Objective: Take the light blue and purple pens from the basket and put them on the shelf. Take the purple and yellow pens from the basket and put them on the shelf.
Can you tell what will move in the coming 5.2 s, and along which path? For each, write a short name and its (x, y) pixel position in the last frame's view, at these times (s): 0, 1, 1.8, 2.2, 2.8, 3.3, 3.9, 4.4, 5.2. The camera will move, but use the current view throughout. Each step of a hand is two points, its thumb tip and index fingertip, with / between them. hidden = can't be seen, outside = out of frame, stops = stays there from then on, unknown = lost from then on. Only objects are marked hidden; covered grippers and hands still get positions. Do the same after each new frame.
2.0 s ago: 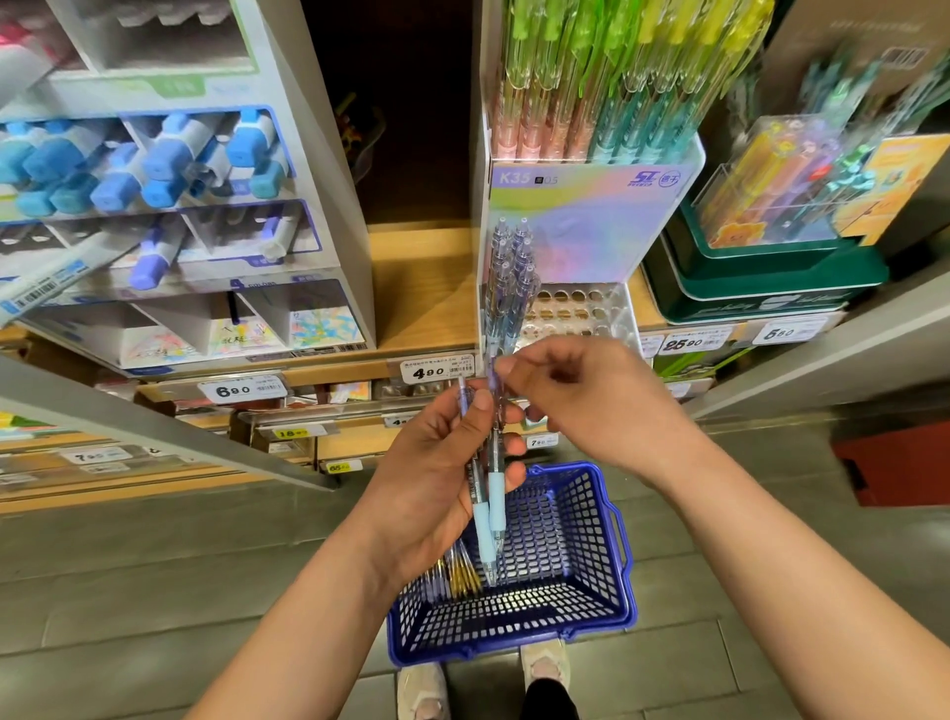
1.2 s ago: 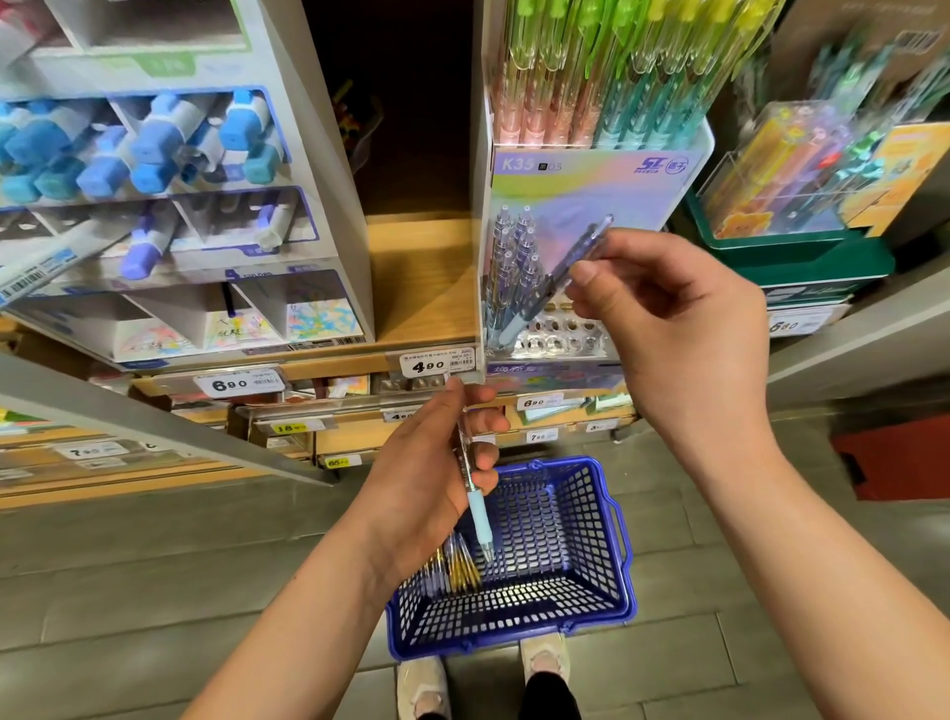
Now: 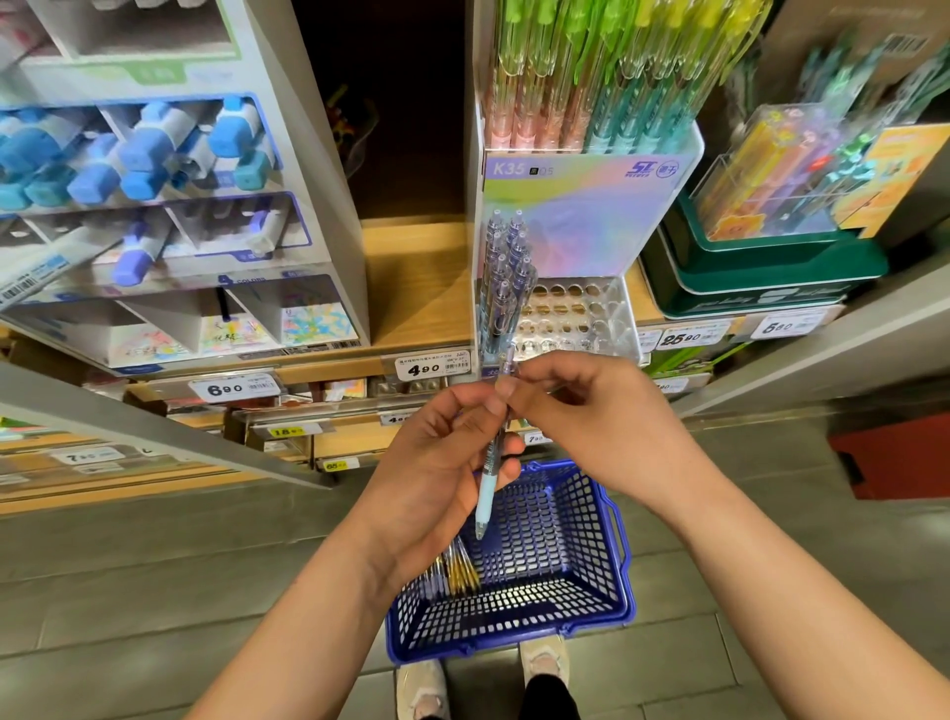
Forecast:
light blue and purple pen: (494, 450) (517, 315) hidden hidden hidden hidden hidden hidden hidden
bunch of purple and yellow pens: (460, 566) (460, 566) (460, 566) (460, 566) (460, 566) (460, 566) (460, 566) (460, 566) (431, 554)
left hand: (501, 407)/(516, 397) (490, 401)/(509, 410) (459, 401)/(486, 420) (409, 523)/(441, 531) (430, 586)/(437, 587) (444, 552)/(453, 556) (442, 548)/(451, 551) (433, 542)/(430, 537) (436, 541)/(442, 539)
right hand: (503, 381)/(504, 384) (525, 303)/(537, 268) (579, 369)/(568, 365) (507, 531)/(493, 520) (471, 591)/(470, 584) (472, 557)/(476, 555) (442, 569)/(444, 568) (442, 546)/(460, 546) (433, 530)/(428, 533)

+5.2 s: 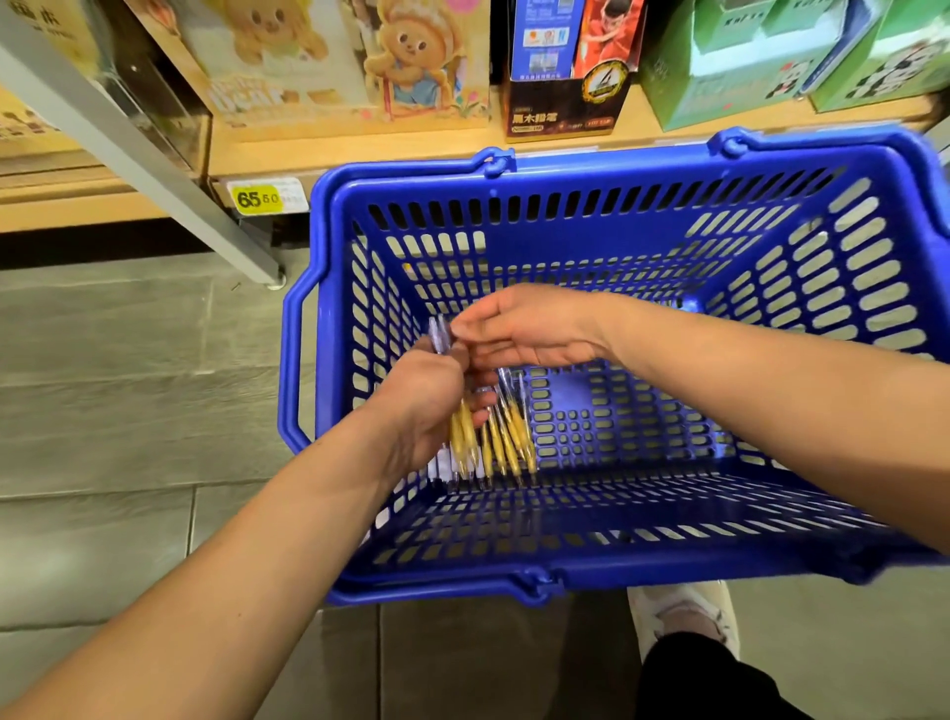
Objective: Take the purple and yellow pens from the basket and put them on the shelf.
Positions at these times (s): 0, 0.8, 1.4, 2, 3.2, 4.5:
bunch of purple and yellow pens: (454, 401) (439, 397) (438, 390) (441, 390) (429, 388) (442, 394)
left hand: (465, 346)/(478, 352) (457, 347)/(478, 356) (464, 343)/(461, 349) (451, 334)/(480, 353) (453, 330)/(431, 340) (468, 341)/(458, 354)
right hand: (458, 329)/(448, 337) (469, 349)/(466, 356) (509, 395)/(537, 389) (452, 332)/(447, 338) (455, 323)/(449, 329) (460, 333)/(450, 333)

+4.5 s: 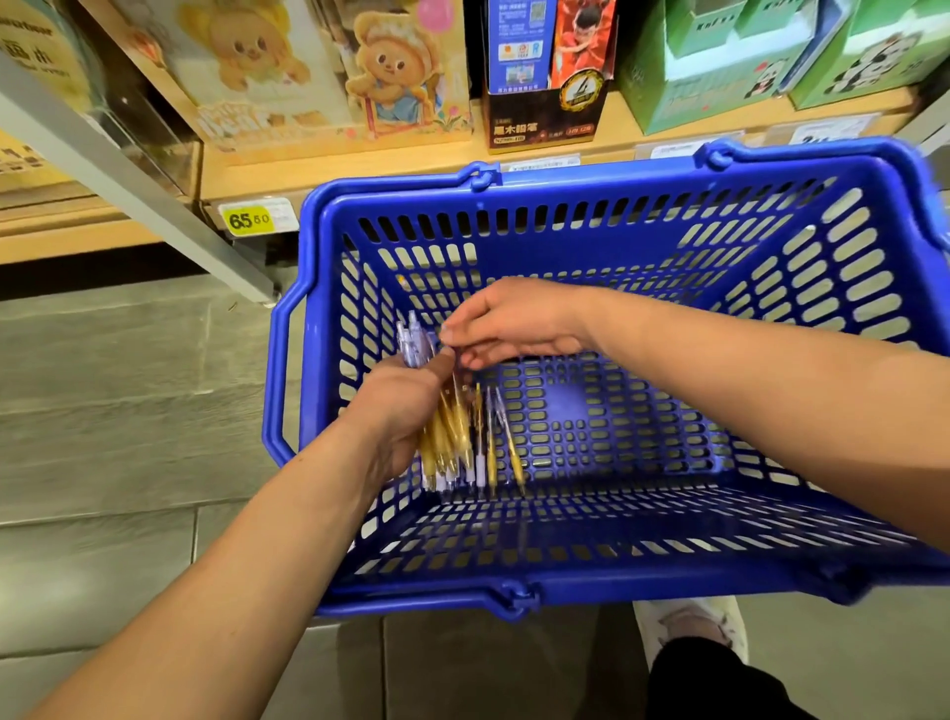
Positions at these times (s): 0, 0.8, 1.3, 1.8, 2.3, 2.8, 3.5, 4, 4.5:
bunch of purple and yellow pens: (438, 404) (428, 398) (429, 402) (433, 405) (432, 407) (461, 368) hidden hidden hidden
purple and yellow pen: hidden hidden (486, 441) (486, 441) (490, 442) (517, 384) hidden hidden hidden
left hand: (456, 350)/(448, 364) (456, 355)/(436, 359) (448, 352)/(432, 358) (447, 355)/(445, 366) (455, 367)/(462, 387) (489, 329)/(494, 339) unknown
right hand: (449, 343)/(441, 343) (508, 415)/(493, 380) (455, 362)/(449, 363) (457, 344)/(439, 348) (480, 411)/(482, 385) (487, 357)/(490, 355) unknown

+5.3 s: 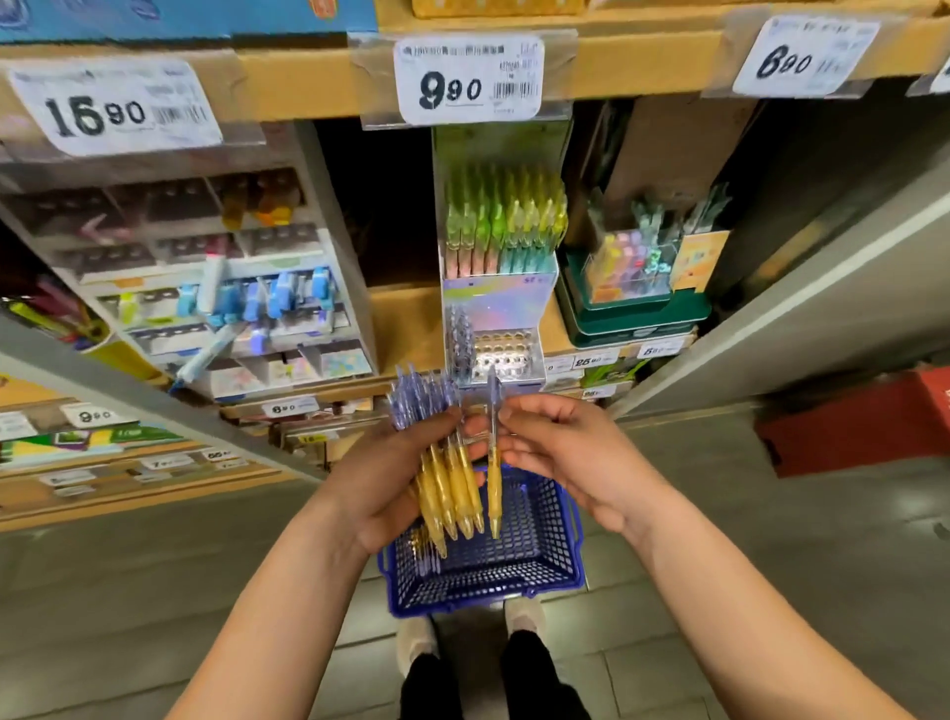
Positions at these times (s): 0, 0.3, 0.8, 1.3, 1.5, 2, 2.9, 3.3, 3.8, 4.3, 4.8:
bunch of purple and yellow pens: (436, 460) (442, 448) (460, 445) (464, 445) (466, 445) (466, 453) (471, 457) (472, 446) (481, 448) stops
purple and yellow pen: (493, 453) (525, 342) (494, 308) (487, 318) (480, 319) (477, 320) (491, 329) stops
purple and yellow pen: hidden hidden hidden hidden hidden hidden hidden (492, 429) (522, 311) (506, 318) (500, 325)
left hand: (457, 418)/(474, 411) (458, 413)/(470, 407) (473, 414)/(481, 411) (477, 414)/(484, 409) (479, 414)/(486, 409) (481, 424)/(492, 422) (486, 426)/(489, 418) (485, 412)/(496, 404) (496, 420)/(501, 415) stops
right hand: (505, 413)/(495, 407) (541, 337)/(540, 335) (505, 300)/(506, 298) (493, 322)/(493, 320) (496, 335)/(498, 329) (478, 319)/(478, 315) (489, 340)/(495, 349) (486, 398)/(485, 392) (534, 294)/(536, 291) (513, 298)/(511, 290) (506, 315)/(507, 311)

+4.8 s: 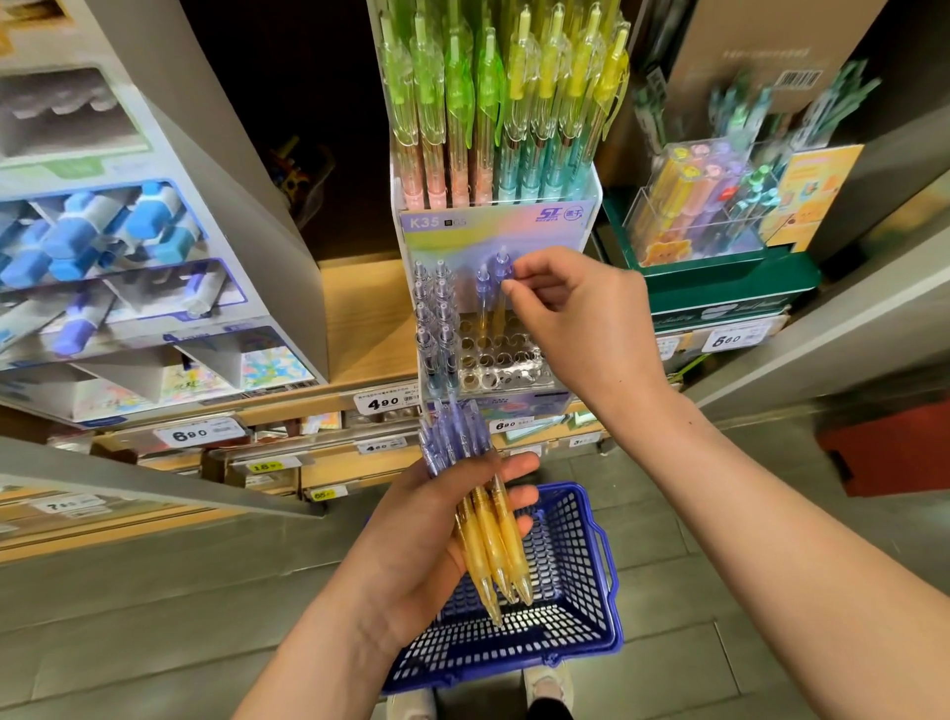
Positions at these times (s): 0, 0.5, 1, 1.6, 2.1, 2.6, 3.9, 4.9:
bunch of purple and yellow pens: (477, 508) (474, 494) (463, 491) (467, 508) (465, 503) (466, 493) (472, 494) (464, 499)
purple and yellow pen: hidden hidden (499, 438) (506, 299) (487, 318) stops
purple and yellow pen: hidden hidden hidden hidden hidden (485, 462) (507, 320) (506, 312)
left hand: (503, 461)/(508, 447) (505, 454)/(513, 432) (493, 447)/(503, 430) (494, 456)/(498, 453) (486, 456)/(496, 447) (483, 435)/(508, 431) (494, 439)/(504, 440) (517, 472)/(510, 446)
right hand: (512, 281)/(513, 274) (508, 326)/(521, 332) (504, 365)/(499, 370) (524, 284)/(520, 257) (496, 335)/(503, 332) (482, 388)/(480, 395) (511, 305)/(516, 298) (468, 433)/(488, 440)

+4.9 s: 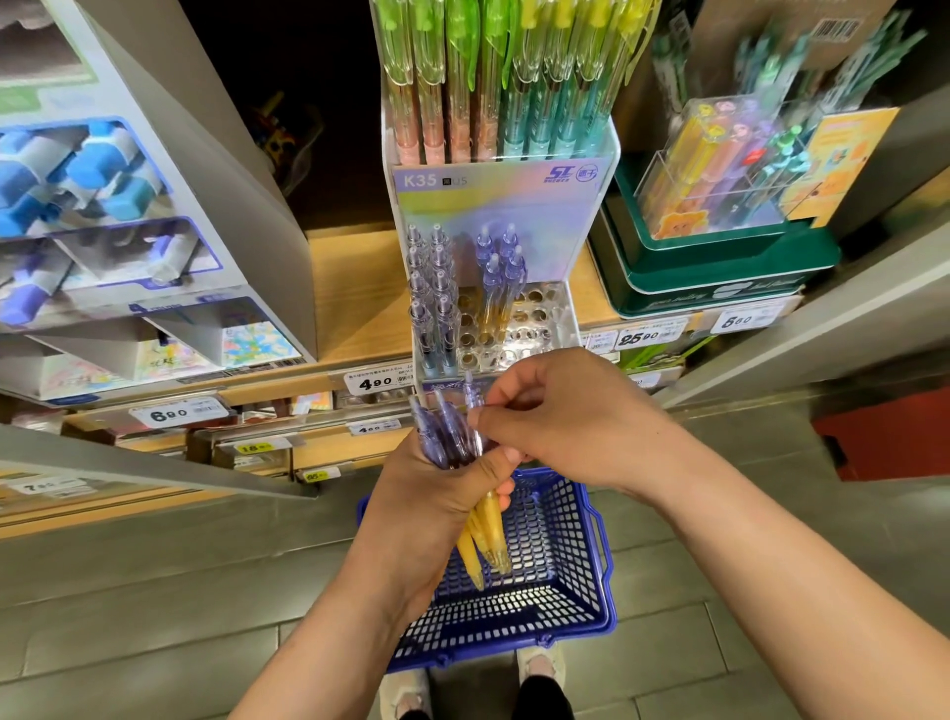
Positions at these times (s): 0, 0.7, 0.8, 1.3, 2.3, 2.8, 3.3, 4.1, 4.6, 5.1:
purple and yellow pen: (484, 468) (517, 264) (508, 276) (492, 314) stops
purple and yellow pen: hidden hidden hidden hidden (559, 259) (512, 310) stops
purple and yellow pen: hidden hidden hidden hidden hidden hidden hidden (534, 282) (498, 330) (498, 333)
purple and yellow pen: hidden hidden hidden hidden hidden hidden hidden (461, 518) (468, 516) (480, 473)
left hand: (520, 458)/(511, 431) (478, 428)/(490, 409) (482, 427)/(487, 412) (474, 412)/(482, 400) (483, 422)/(504, 424) (492, 445)/(502, 422) (484, 428)/(517, 427) (467, 422)/(480, 439) (480, 435)/(517, 441) (487, 438)/(498, 422)
right hand: (467, 416)/(488, 423) (529, 250)/(548, 247) (520, 263)/(535, 261) (495, 324)/(507, 326) (579, 245)/(578, 221) (514, 301)/(525, 292) (489, 375)/(499, 392) (558, 271)/(559, 256) (510, 330)/(514, 326) (494, 380)/(501, 396)

